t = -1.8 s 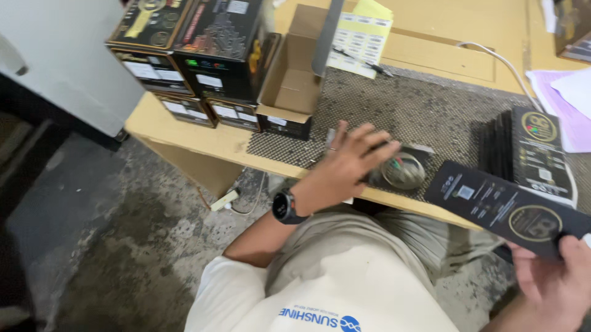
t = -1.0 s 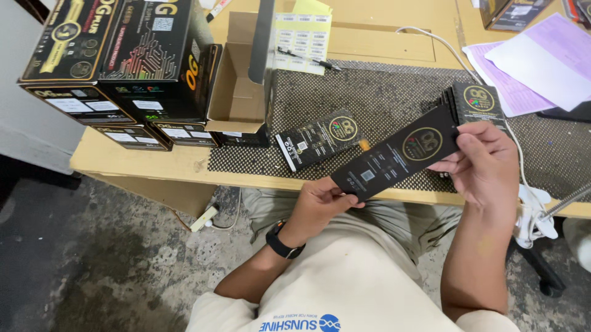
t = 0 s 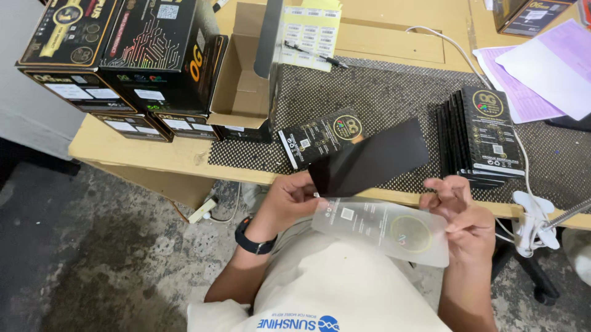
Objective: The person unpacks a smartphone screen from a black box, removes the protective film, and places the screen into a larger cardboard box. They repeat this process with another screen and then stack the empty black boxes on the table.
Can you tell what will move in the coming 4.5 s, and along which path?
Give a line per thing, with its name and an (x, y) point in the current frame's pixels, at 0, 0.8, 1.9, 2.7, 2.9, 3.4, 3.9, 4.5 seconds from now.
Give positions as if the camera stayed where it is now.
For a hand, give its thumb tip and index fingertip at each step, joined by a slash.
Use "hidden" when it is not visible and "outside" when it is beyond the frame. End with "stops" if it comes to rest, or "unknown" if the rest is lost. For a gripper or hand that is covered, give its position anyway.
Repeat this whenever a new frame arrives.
smartphone screen with orange flex cable: (369, 159) (367, 181) (381, 185) (389, 190) (387, 188) (382, 200) (377, 130) (380, 136)
clear printed protective film: (382, 231) (373, 224) (381, 189) (391, 174) (391, 163) (398, 182) (377, 130) (380, 136)
left hand: (330, 207)/(334, 189) (317, 211)/(328, 193) (324, 198)/(336, 170) (338, 163)/(325, 182) (338, 161)/(329, 182) (339, 172)/(317, 190) (338, 169)/(339, 156) (345, 189)/(339, 174)
right hand: (450, 237)/(451, 238) (432, 234)/(431, 232) (441, 212)/(443, 206) (462, 183)/(458, 185) (464, 172)/(462, 174) (478, 180)/(475, 180) (428, 214)/(424, 199) (445, 146)/(435, 118)

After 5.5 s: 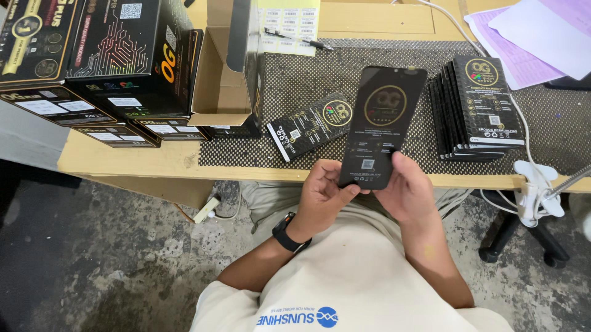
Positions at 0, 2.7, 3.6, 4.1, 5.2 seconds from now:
smartphone screen with orange flex cable: (382, 127) (311, 99) (321, 97) (338, 107) (301, 80)
left hand: (362, 192)/(349, 174) (329, 184)/(342, 123) (333, 188)/(358, 130) (346, 189)/(364, 141) (322, 159)/(337, 105)
right hand: (397, 162)/(372, 167) outside (388, 201)/(395, 193) (365, 198)/(368, 197) (348, 234)/(339, 217)

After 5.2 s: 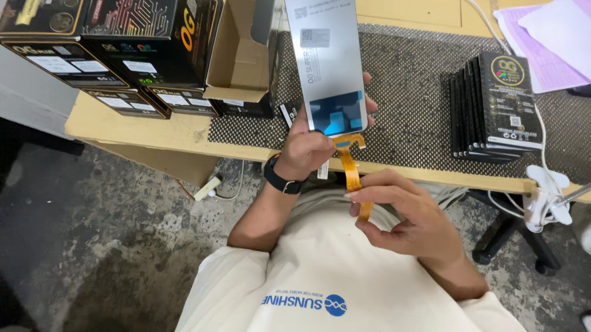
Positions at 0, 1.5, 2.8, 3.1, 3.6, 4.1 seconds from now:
smartphone screen with orange flex cable: (326, 57) (368, 116) (368, 128) (369, 125) (435, 141) (477, 157)
clear printed protective film: hidden hidden hidden hidden (435, 141) (477, 157)
flat black OG screen sleeve: (291, 113) (291, 113) (291, 113) (291, 113) (291, 113) (344, 109)
small white barcode sticker: (323, 170) (375, 134) (371, 133) (373, 130) hidden hidden
left hand: (340, 143)/(360, 88) (349, 197)/(356, 150) (352, 201)/(377, 153) (356, 185)/(385, 147) (406, 186)/(415, 147) (362, 143)/(341, 89)
right hand: (357, 221)/(351, 203) (362, 141)/(388, 138) (394, 197)/(405, 187) (403, 213)/(407, 206) (416, 187)/(418, 143) (455, 184)/(466, 161)

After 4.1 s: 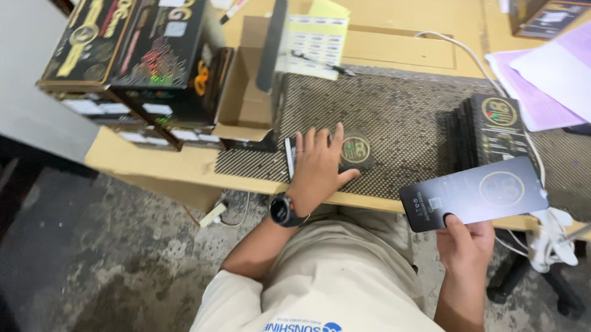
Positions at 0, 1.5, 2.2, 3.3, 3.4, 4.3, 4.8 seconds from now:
flat black OG screen sleeve: (338, 153) (557, 134) (520, 134) hidden hidden hidden hidden
stack of black OG screen sleeves: (489, 134) (489, 134) (497, 141) (365, 129) (367, 128) stops
left hand: (360, 178)/(340, 129) (532, 182)/(500, 89) (506, 167)/(459, 131) (351, 169)/(324, 115) (357, 172)/(325, 117) (362, 166)/(325, 113) (362, 167)/(324, 112)
right hand: (453, 221)/(463, 198) (500, 188)/(499, 181) (519, 148)/(529, 143) (363, 171)/(373, 140) (364, 171)/(371, 143) (394, 186)/(406, 143) (409, 186)/(436, 140)

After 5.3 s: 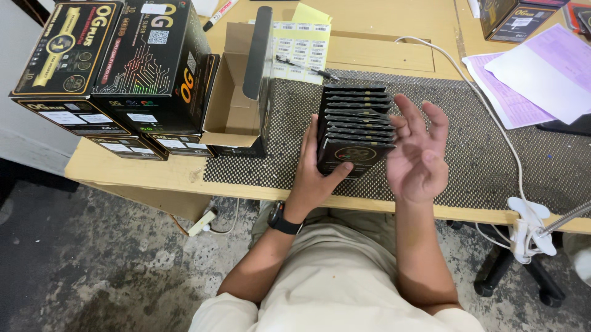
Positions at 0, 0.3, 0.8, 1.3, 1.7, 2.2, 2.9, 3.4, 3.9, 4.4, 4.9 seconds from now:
stack of black OG screen sleeves: (356, 129) (356, 129) (356, 127) (360, 128) (359, 124) (361, 126) (483, 156) (535, 215) (449, 92) (439, 116) (481, 139)
open black OG cardboard box: (237, 98) (237, 98) (237, 98) (237, 98) (237, 98) (237, 98) (290, 106) (361, 127) (351, 130) (412, 122) (449, 133)
left hand: (353, 169)/(314, 117) (353, 169)/(313, 116) (331, 166)/(312, 122) (332, 165)/(314, 121) (332, 164)/(310, 120) (267, 176)/(265, 178) (319, 120)/(325, 109) (437, 185)/(434, 158) (318, 131)/(303, 100) (412, 104)/(398, 56) (468, 131)/(481, 84)
right hand: (425, 159)/(432, 110) (422, 154)/(427, 109) (345, 169)/(351, 136) (344, 169)/(350, 145) (341, 173)/(343, 145) (341, 172)/(348, 149) (456, 203)/(469, 176) (584, 274)/(570, 209) (399, 152)/(408, 140) (411, 169)/(428, 124) (426, 187)/(445, 137)

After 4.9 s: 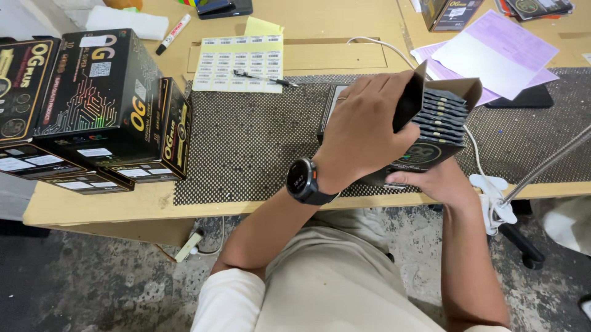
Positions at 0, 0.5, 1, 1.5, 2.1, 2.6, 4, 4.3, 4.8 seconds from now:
stack of black OG screen sleeves: (430, 129) (417, 128) (396, 138) (371, 150) (359, 139) (329, 140) (291, 139) (309, 133) (337, 126)
open black OG cardboard box: (397, 129) (387, 129) (376, 135) (358, 140) (355, 133) (329, 131) (304, 149) (313, 144) (321, 136)
left hand: (409, 126)/(413, 81) (399, 127)/(410, 75) (365, 147)/(385, 84) (359, 179)/(348, 123) (334, 142)/(346, 99) (283, 150)/(305, 98) (286, 194)/(243, 127) (294, 197)/(252, 110) (306, 182)/(283, 96)
right hand: (388, 182)/(398, 132) (382, 186)/(393, 134) (373, 196)/(401, 130) (362, 198)/(403, 131) (354, 188)/(389, 116) (333, 194)/(360, 124) (308, 176)/(302, 117) (327, 174)/(319, 104) (342, 175)/(337, 100)

